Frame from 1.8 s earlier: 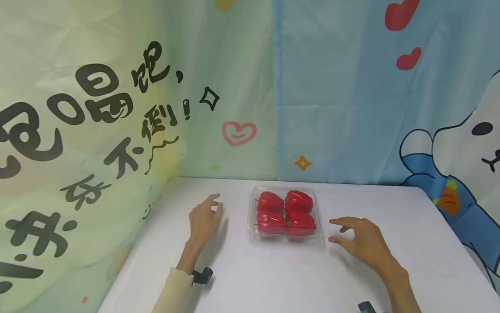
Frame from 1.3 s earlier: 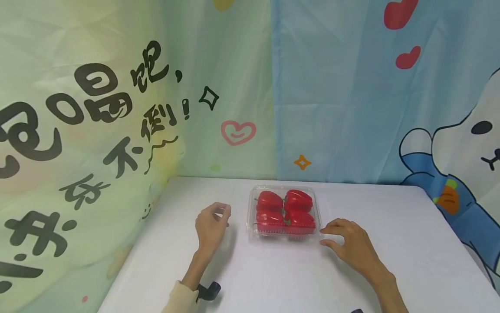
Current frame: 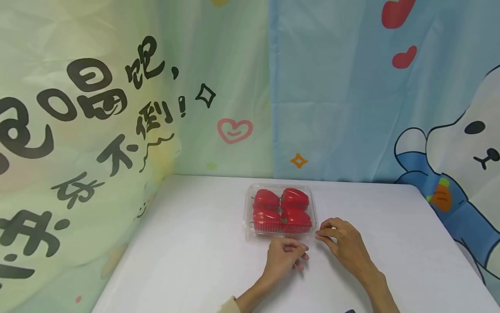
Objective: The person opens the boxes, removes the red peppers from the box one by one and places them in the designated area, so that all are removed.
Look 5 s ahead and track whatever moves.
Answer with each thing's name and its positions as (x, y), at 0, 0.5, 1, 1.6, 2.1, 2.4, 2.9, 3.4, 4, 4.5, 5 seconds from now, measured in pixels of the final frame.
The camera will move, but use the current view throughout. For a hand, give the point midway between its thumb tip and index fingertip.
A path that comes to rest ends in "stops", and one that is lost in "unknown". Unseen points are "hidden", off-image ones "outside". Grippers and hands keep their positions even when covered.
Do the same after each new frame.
left hand: (313, 245) (326, 240) (324, 233) stops

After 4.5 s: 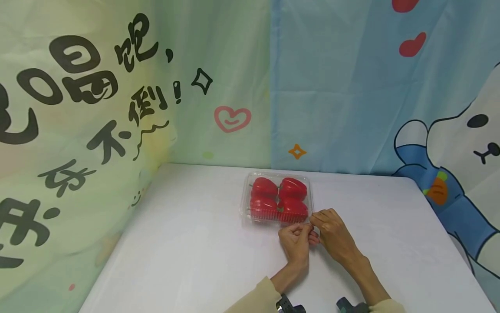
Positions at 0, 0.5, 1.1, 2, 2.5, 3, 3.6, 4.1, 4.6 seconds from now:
clear plastic clamshell box: (277, 201) (278, 201) (279, 198) (278, 195) (278, 195) (279, 195) (279, 200) (279, 209) (279, 215)

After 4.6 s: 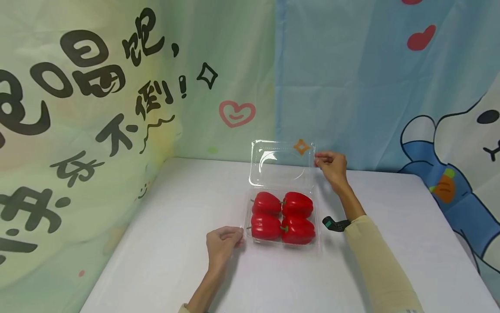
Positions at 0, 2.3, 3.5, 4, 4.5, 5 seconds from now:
left hand: (251, 228) (250, 229) (256, 195) stops
right hand: (323, 158) (323, 171) (328, 190) (319, 207) (311, 223) (306, 229)

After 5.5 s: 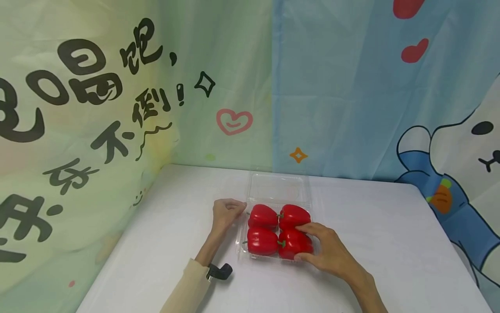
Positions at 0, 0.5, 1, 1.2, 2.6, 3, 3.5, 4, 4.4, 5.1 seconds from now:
right hand: (302, 240) (300, 240) (301, 240) (301, 238) (302, 234) (303, 233) (304, 232) (305, 231) stops

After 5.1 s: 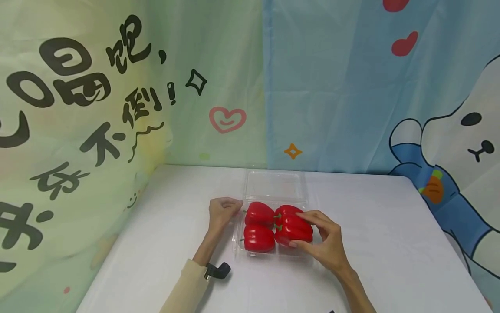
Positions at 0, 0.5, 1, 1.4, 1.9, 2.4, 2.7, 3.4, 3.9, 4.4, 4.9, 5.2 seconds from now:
red bell pepper: (294, 231) (302, 220) (314, 214) (317, 211) (317, 208) (319, 203) (322, 202) (327, 199) (329, 199) (329, 198) (335, 198) (336, 198)
right hand: (302, 224) (311, 215) (323, 207) (326, 205) (326, 202) (329, 197) (332, 194) (336, 192) (339, 192) (340, 191) (346, 191) (347, 190)

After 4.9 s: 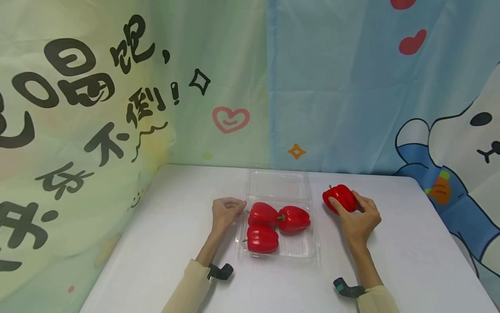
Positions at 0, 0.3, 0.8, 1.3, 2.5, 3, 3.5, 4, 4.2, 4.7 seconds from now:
red bell pepper: (340, 199) (340, 199) (339, 197) (338, 196) (337, 192) (335, 190) stops
right hand: (351, 192) (352, 191) (349, 190) (349, 190) (348, 186) (346, 184) stops

